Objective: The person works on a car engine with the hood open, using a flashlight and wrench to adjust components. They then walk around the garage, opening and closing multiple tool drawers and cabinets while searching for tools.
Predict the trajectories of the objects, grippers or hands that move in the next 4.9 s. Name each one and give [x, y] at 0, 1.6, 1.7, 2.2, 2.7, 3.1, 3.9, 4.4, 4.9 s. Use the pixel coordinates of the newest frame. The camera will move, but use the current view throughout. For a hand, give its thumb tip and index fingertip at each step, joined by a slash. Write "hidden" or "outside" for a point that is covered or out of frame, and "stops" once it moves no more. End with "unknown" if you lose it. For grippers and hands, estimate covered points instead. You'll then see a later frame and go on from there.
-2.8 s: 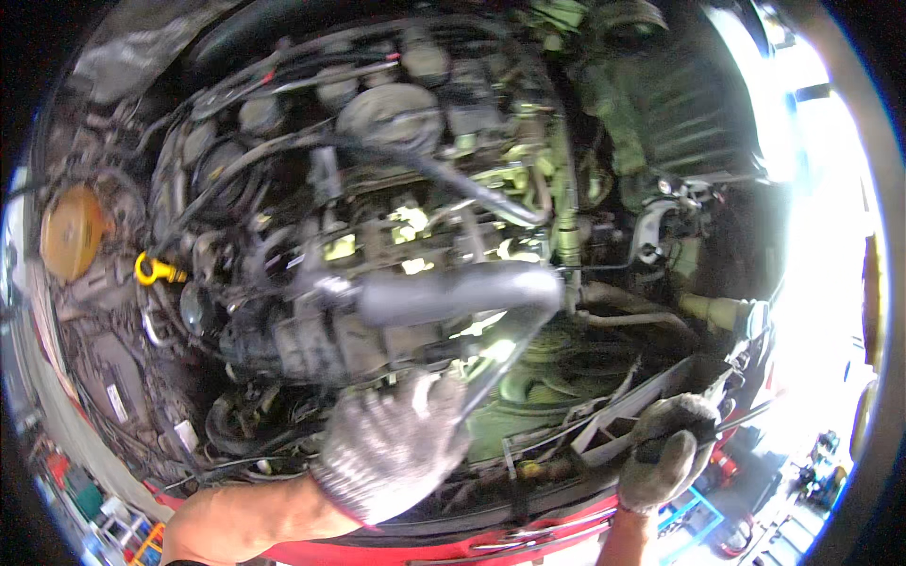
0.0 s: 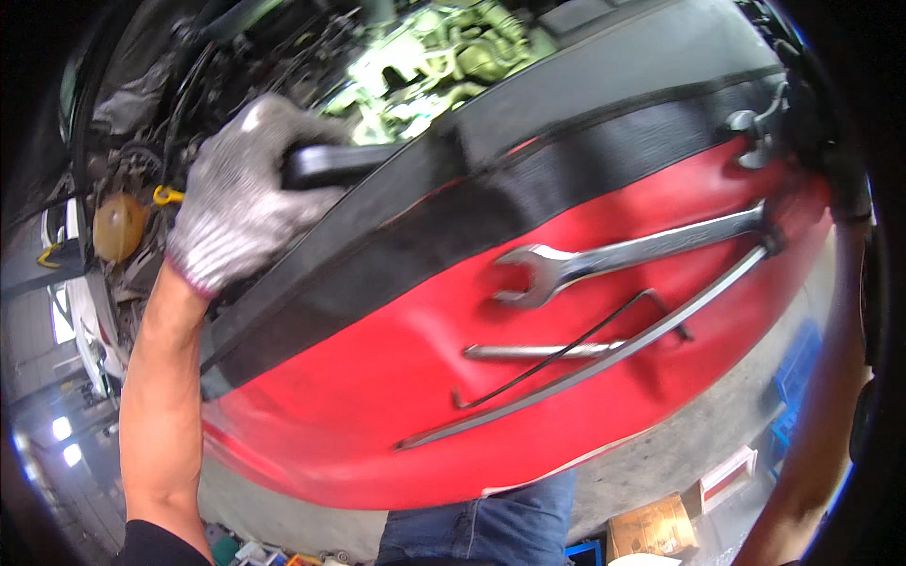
black curved intake pipe: [333, 164] [318, 80] [322, 79] [322, 79] hidden hidden hidden hidden hidden
black-handled ratchet wrench: hidden [762, 115] [799, 150] [418, 522] hidden hidden hidden hidden hidden
left hand: [344, 188]/[333, 131] [267, 185]/[237, 151] [258, 213]/[230, 186] [364, 527]/[365, 496] outside outside outside outside outside

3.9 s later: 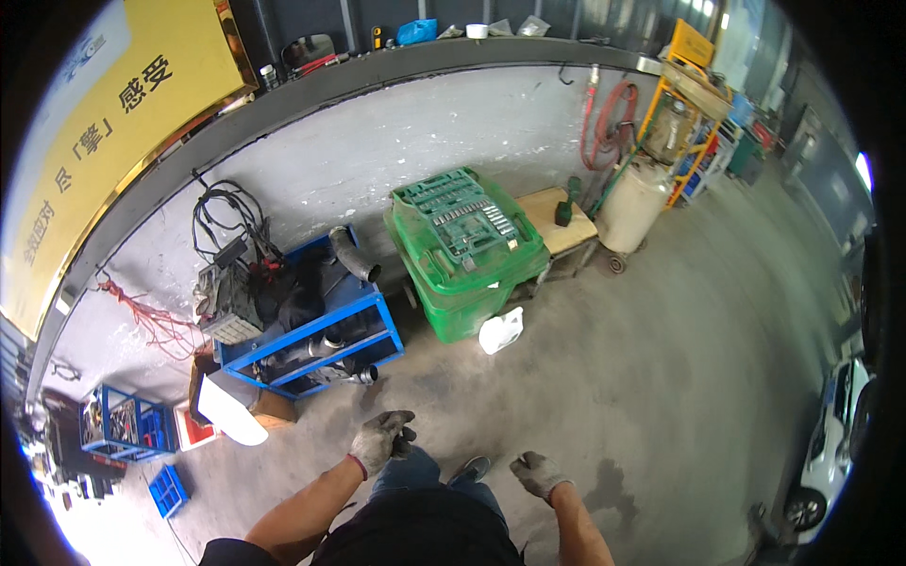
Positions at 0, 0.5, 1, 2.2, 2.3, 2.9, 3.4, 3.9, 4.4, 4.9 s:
black-handled ratchet wrench: hidden hidden hidden [479, 248] [413, 249] hidden [139, 495] [126, 514] [100, 456] [75, 418]
left hand: [400, 416]/[411, 420] [435, 306]/[436, 312] [455, 255]/[449, 261] [437, 413]/[424, 408] [448, 458]/[431, 454] [418, 541]/[415, 542] outside outside [143, 561]/[147, 561] [140, 552]/[144, 552]
right hand: [513, 463]/[522, 463] [586, 478]/[583, 484] [597, 394]/[594, 404] [493, 246]/[484, 247] [447, 243]/[433, 253] unknown

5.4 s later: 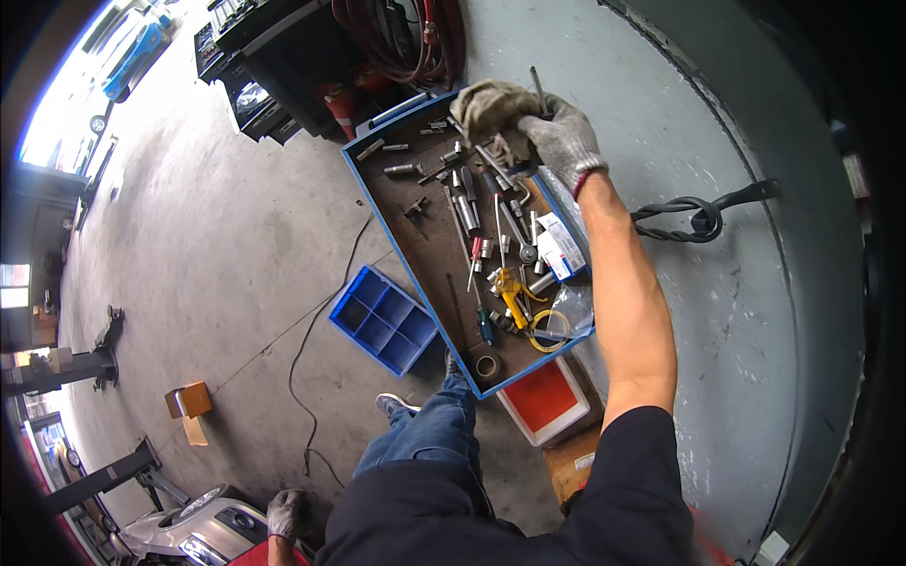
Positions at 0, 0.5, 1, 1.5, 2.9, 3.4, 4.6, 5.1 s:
black-handled ratchet wrench: [539, 96] [505, 266] [429, 291] [431, 360] [193, 244] hidden [200, 96] [169, 80]
crumpled beige rag: [494, 113] [450, 189] stops
yellow air blow gun: [510, 293] [514, 307] [444, 289] [458, 307] hidden hidden hidden hidden
blue-fronted drawer of sockets and ratchets: hidden hidden hidden hidden [157, 64] [168, 49] [211, 53] [208, 51]
left hand: [297, 492]/[304, 495] [313, 501]/[319, 504] [324, 489]/[328, 492] [315, 496]/[320, 499] [179, 320]/[183, 315] [160, 263]/[165, 261] [175, 79]/[179, 83] [167, 75]/[170, 79]
right hand: [523, 123]/[523, 111] [501, 284]/[519, 267] [430, 310]/[444, 285] [434, 367]/[442, 361] [188, 249]/[198, 244] [196, 100]/[206, 88] [192, 100]/[202, 97] [165, 82]/[175, 80]

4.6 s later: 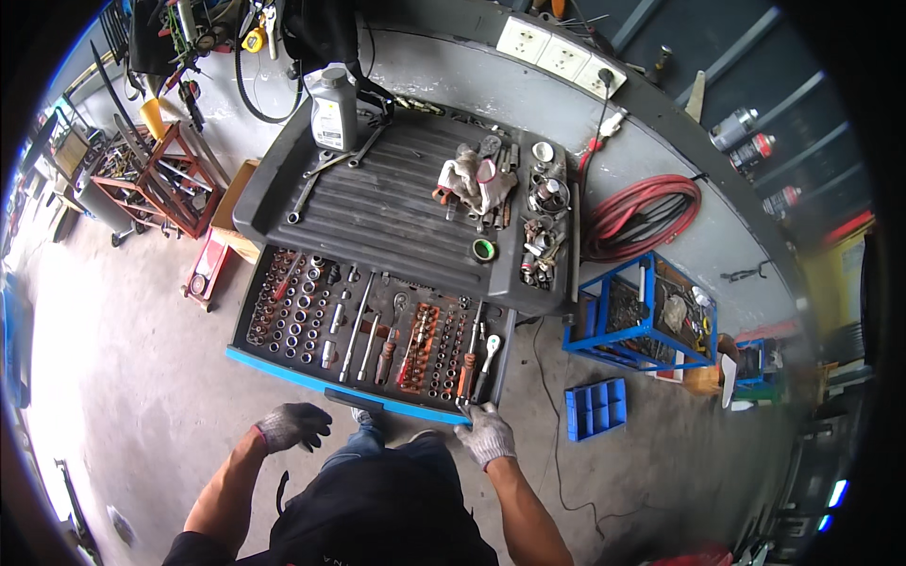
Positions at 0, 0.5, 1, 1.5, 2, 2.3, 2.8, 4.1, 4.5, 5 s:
black-handled ratchet wrench: [469, 410] [454, 436] [522, 440] [523, 453] [537, 466] [525, 473] [530, 464] hidden hidden [535, 467]
dirty white work gloves: [474, 183] [474, 183] [474, 183] [409, 77] [412, 155] stops
blue-fronted drawer of sockets and ratchets: [371, 337] [378, 338] [378, 338] [378, 338] [378, 338] [378, 338] [371, 343] [353, 339] [361, 332] [383, 276]
left hand: [323, 423]/[328, 423] [452, 432]/[446, 431] [534, 314]/[534, 294] [417, 73]/[408, 58] [409, 193]/[408, 176] [342, 375]/[344, 364] [345, 406]/[345, 382] [328, 408]/[326, 414] [330, 391]/[324, 398] [368, 291]/[359, 285]
right hand: [457, 426]/[467, 409] [447, 444]/[455, 425] [517, 433]/[499, 434] [520, 448]/[502, 448] [536, 460]/[523, 455] [523, 466]/[514, 462] [521, 457]/[516, 460] [512, 451]/[507, 453] [523, 453]/[520, 453] [527, 462]/[524, 460]

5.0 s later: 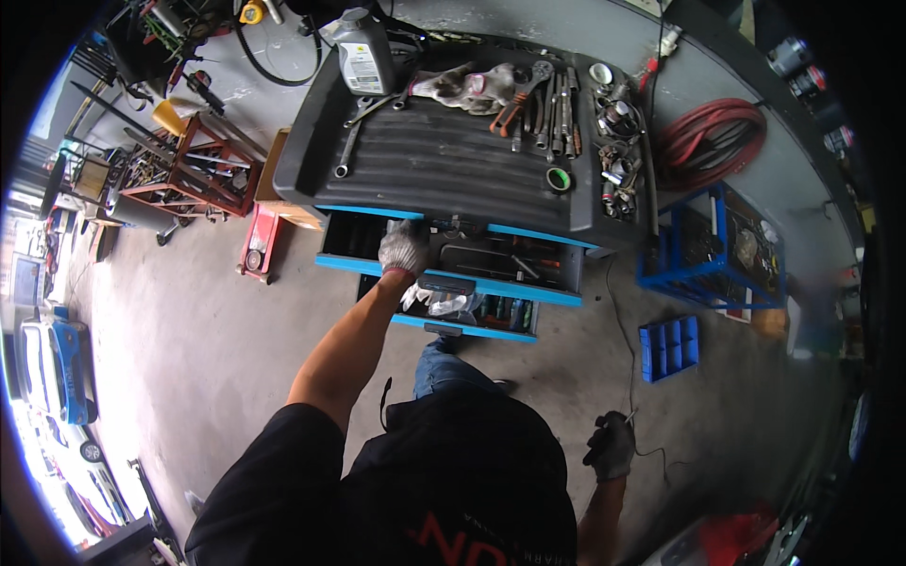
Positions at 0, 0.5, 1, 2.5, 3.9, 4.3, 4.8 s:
black-handled ratchet wrench: [623, 424] [615, 445] [623, 432] hidden [700, 525] [747, 488] [783, 453]
blue-fronted drawer of bits and hex keys: [450, 259] [452, 282] [448, 302] [444, 266] hidden hidden hidden
left hand: [442, 242]/[430, 236] [447, 335]/[439, 299] [436, 383]/[431, 346] [439, 283]/[433, 278] [756, 476]/[753, 475] [747, 405]/[744, 404] [748, 408]/[742, 406]
right hand: [616, 420]/[613, 417] [608, 437]/[606, 436] [615, 425]/[610, 424] [556, 497]/[553, 496] [708, 516]/[706, 517] [701, 522]/[698, 522] [781, 453]/[781, 451]

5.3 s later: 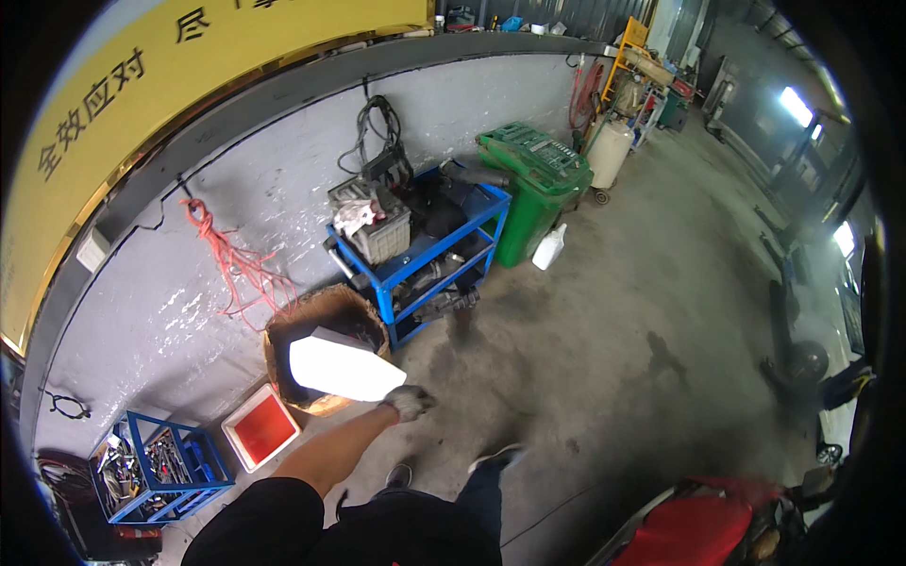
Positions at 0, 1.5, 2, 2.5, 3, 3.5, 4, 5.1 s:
left hand: [419, 410]/[419, 408] [693, 207]/[685, 212] [694, 172]/[689, 175] [685, 150]/[680, 152] [653, 161]/[649, 163] [659, 141]/[656, 143] [665, 129]/[662, 130] [676, 111]/[674, 112]
right hand: outside [685, 207]/[682, 214] [692, 169]/[690, 174] [725, 227]/[723, 225] [707, 171]/[707, 175] [707, 162]/[708, 164] [704, 150]/[703, 151] [701, 137]/[701, 139]

